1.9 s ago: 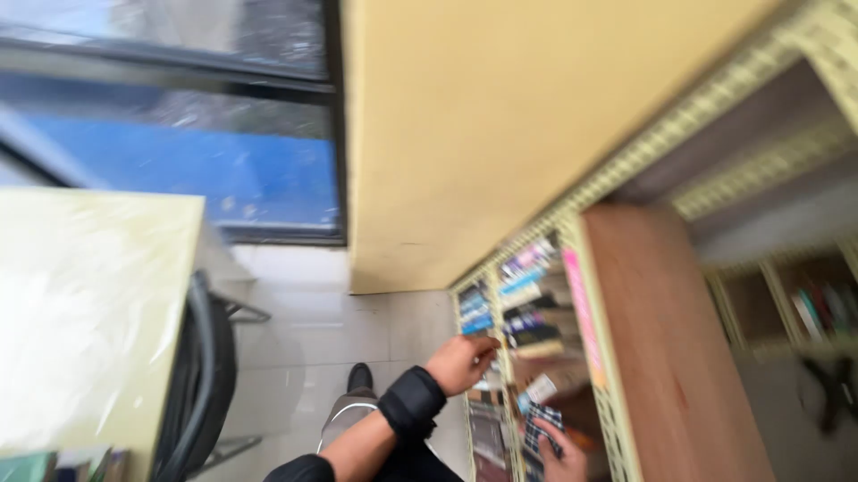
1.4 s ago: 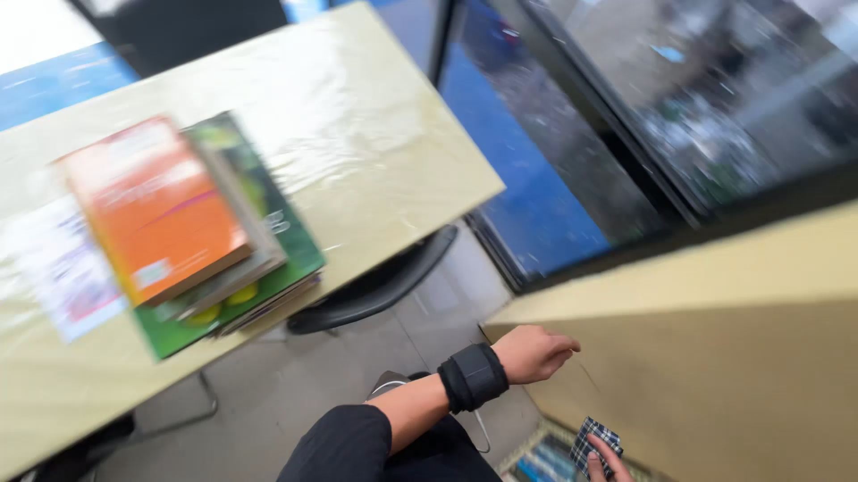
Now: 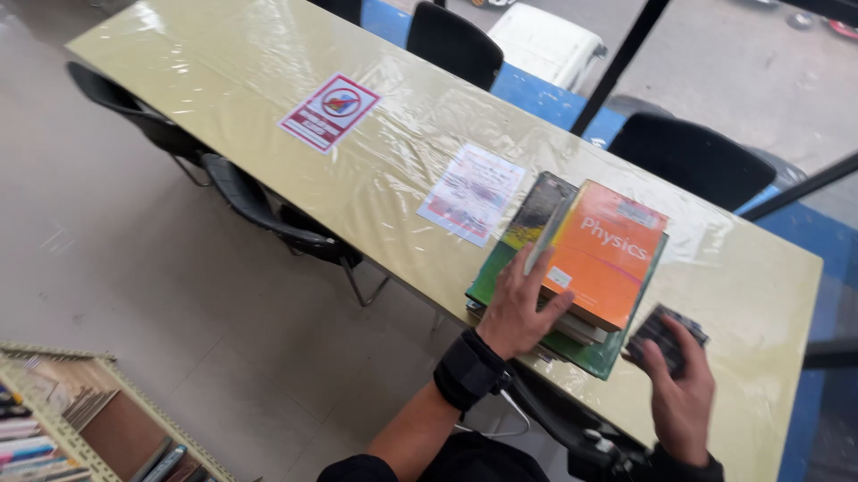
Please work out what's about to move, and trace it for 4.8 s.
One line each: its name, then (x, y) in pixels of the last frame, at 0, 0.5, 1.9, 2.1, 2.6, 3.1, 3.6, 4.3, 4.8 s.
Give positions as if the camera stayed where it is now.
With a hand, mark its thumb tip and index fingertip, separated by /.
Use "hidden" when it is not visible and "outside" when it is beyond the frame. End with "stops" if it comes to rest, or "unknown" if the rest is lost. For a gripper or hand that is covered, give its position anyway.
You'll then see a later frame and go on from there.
orange Physics book: (601, 252) (597, 246) (765, 346) (712, 335) (651, 337) (668, 328) stops
black-and-white checkered cloth: (665, 340) (640, 295) (791, 368) (754, 349) (682, 346) (654, 324) (657, 314) (646, 320) (668, 318)
left hand: (568, 295)/(547, 246) (565, 278)/(551, 232) (709, 352)/(708, 313) (653, 334)/(647, 311) (603, 336)/(597, 309) (615, 347)/(621, 301) (613, 351)/(620, 304) (609, 348)/(617, 303) (611, 350)/(612, 301)
right hand: (649, 347)/(663, 322) (598, 299)/(635, 273) (742, 358)/(793, 350) (720, 354)/(755, 333) (668, 349)/(681, 333) (654, 338)/(650, 318) (650, 329)/(651, 306) (642, 335)/(637, 311) (658, 328)/(660, 306)

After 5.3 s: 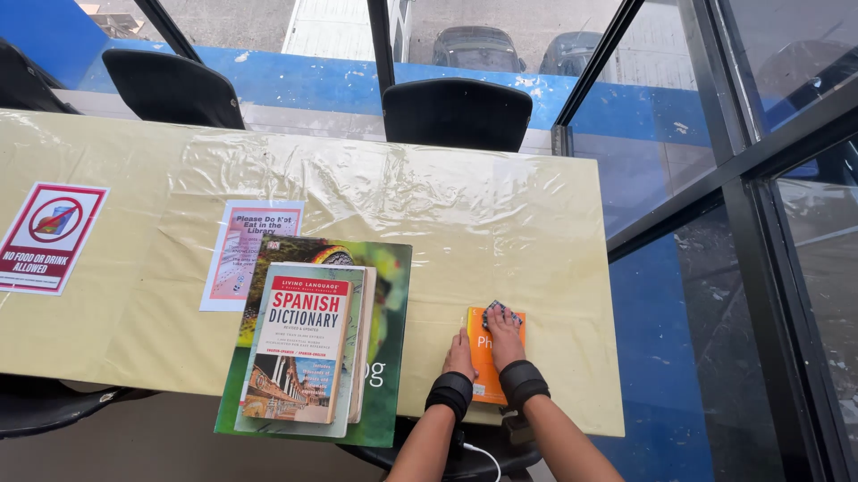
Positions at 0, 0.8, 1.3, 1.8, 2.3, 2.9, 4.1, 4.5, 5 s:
black-and-white checkered cloth: (499, 316) (506, 313) (493, 313) (481, 315) (491, 309) (505, 310) (504, 326) (495, 331) (517, 324)
right hand: (494, 334)/(486, 309) (499, 330)/(493, 303) (491, 330)/(483, 305) (482, 331)/(472, 309) (488, 326)/(480, 303) (501, 329)/(495, 302) (507, 350)/(492, 325) (500, 350)/(484, 326) (518, 345)/(502, 320)

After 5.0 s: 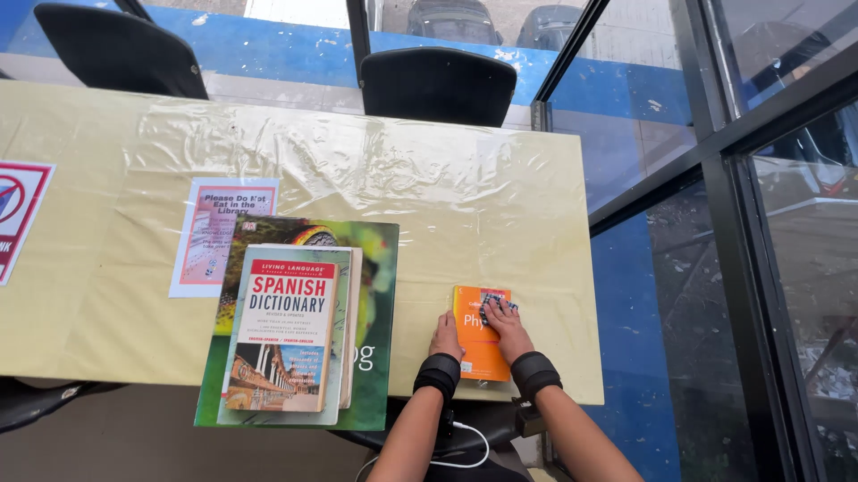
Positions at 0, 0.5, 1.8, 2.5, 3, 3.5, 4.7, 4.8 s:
black-and-white checkered cloth: (496, 308) (481, 338) (473, 343) (481, 363) (484, 367) (488, 362) (495, 340) (486, 338)
right hand: (497, 328)/(481, 304) (485, 355)/(466, 336) (477, 363)/(456, 344) (496, 383)/(467, 364) (502, 387)/(469, 370) (508, 383)/(473, 364) (503, 359)/(479, 342) (494, 360)/(471, 341)

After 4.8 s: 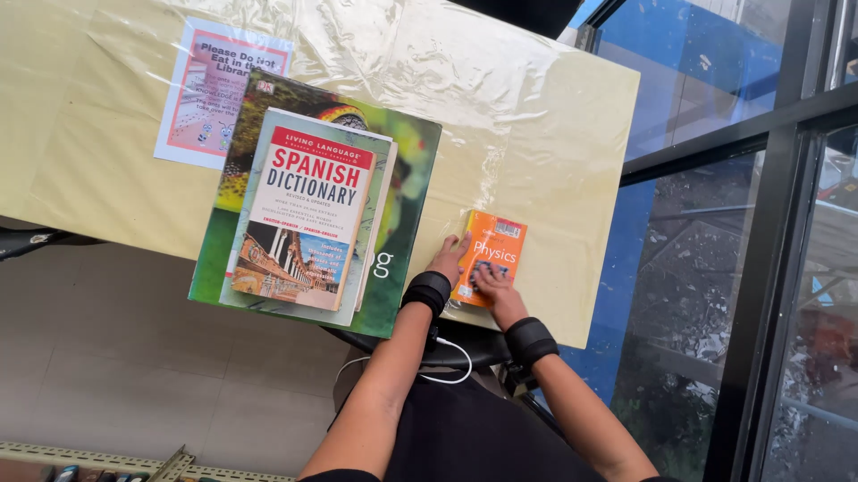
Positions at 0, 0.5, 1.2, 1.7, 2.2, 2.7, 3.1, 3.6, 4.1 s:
orange Physics book: (489, 260) (489, 260) (489, 260) (489, 260) (494, 284) (490, 289) (471, 289) (479, 270) (489, 258)
black-and-white checkered cloth: (488, 274) (482, 285) (489, 299) (500, 301) (509, 294) (501, 306) (495, 316) (513, 289) (494, 269)
left hand: (453, 268)/(470, 232) (456, 260)/(471, 233) (452, 260)/(467, 233) (461, 262)/(462, 232) (483, 282)/(463, 259) (505, 310)/(484, 291) (471, 298)/(460, 275) (464, 290)/(452, 243) (446, 278)/(459, 236)
right hand: (491, 296)/(473, 275) (492, 309)/(467, 287) (503, 319)/(473, 300) (513, 324)/(485, 299) (514, 307)/(510, 281) (486, 300)/(486, 278) (500, 330)/(495, 303) (519, 300)/(513, 278) (498, 290)/(488, 260)

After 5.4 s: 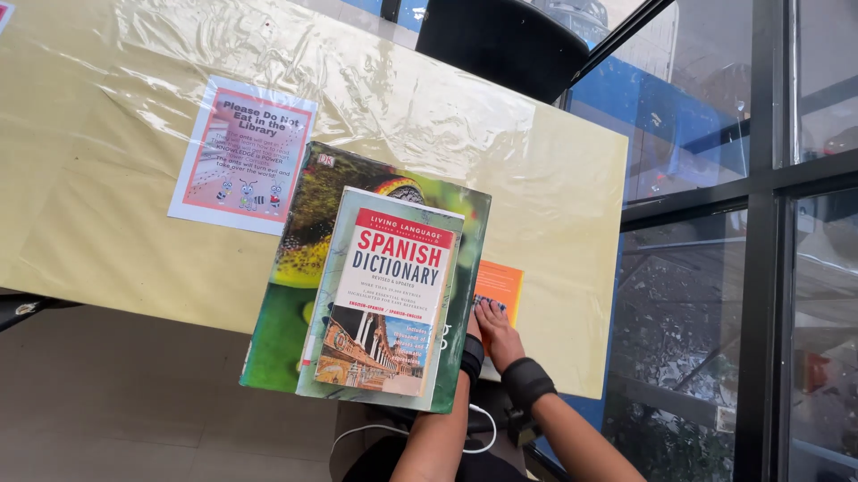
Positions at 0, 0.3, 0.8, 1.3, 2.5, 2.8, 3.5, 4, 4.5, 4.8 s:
black-and-white checkered cloth: (488, 307) (488, 272) (490, 271) (493, 274) (497, 322) (500, 316) (498, 341) (493, 359) (518, 301) (501, 313)
left hand: (457, 297)/(471, 291) (447, 292)/(465, 283) (454, 297)/(472, 283) (460, 294)/(474, 280) (463, 301)/(473, 298) (461, 307)/(466, 300) (482, 290)/(465, 285) (477, 307)/(476, 280) (491, 347)/(457, 287) (480, 344)/(444, 283)
right hand: (486, 325)/(476, 302) (488, 289)/(475, 266) (486, 288)/(473, 265) (496, 295)/(485, 268) (500, 339)/(489, 314) (505, 334)/(493, 306) (510, 357)/(491, 331) (507, 372)/(485, 354) (509, 311)/(511, 302) (497, 321)/(494, 316)

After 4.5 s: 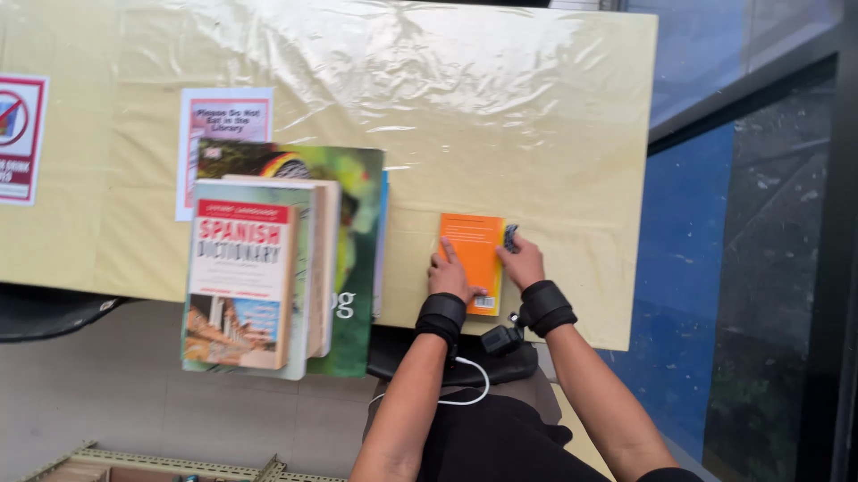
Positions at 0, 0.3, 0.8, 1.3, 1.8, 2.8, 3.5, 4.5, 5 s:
black-and-white checkered cloth: (511, 238) (494, 254) (495, 257) (494, 263) (499, 271) (507, 268) (509, 246) (453, 209) (460, 210)
right hand: (501, 250)/(506, 240) (490, 263)/(489, 258) (495, 268)/(489, 254) (494, 274)/(489, 265) (499, 283)/(494, 271) (505, 280)/(500, 269) (508, 255)/(504, 248) (465, 215)/(453, 207) (472, 213)/(457, 207)

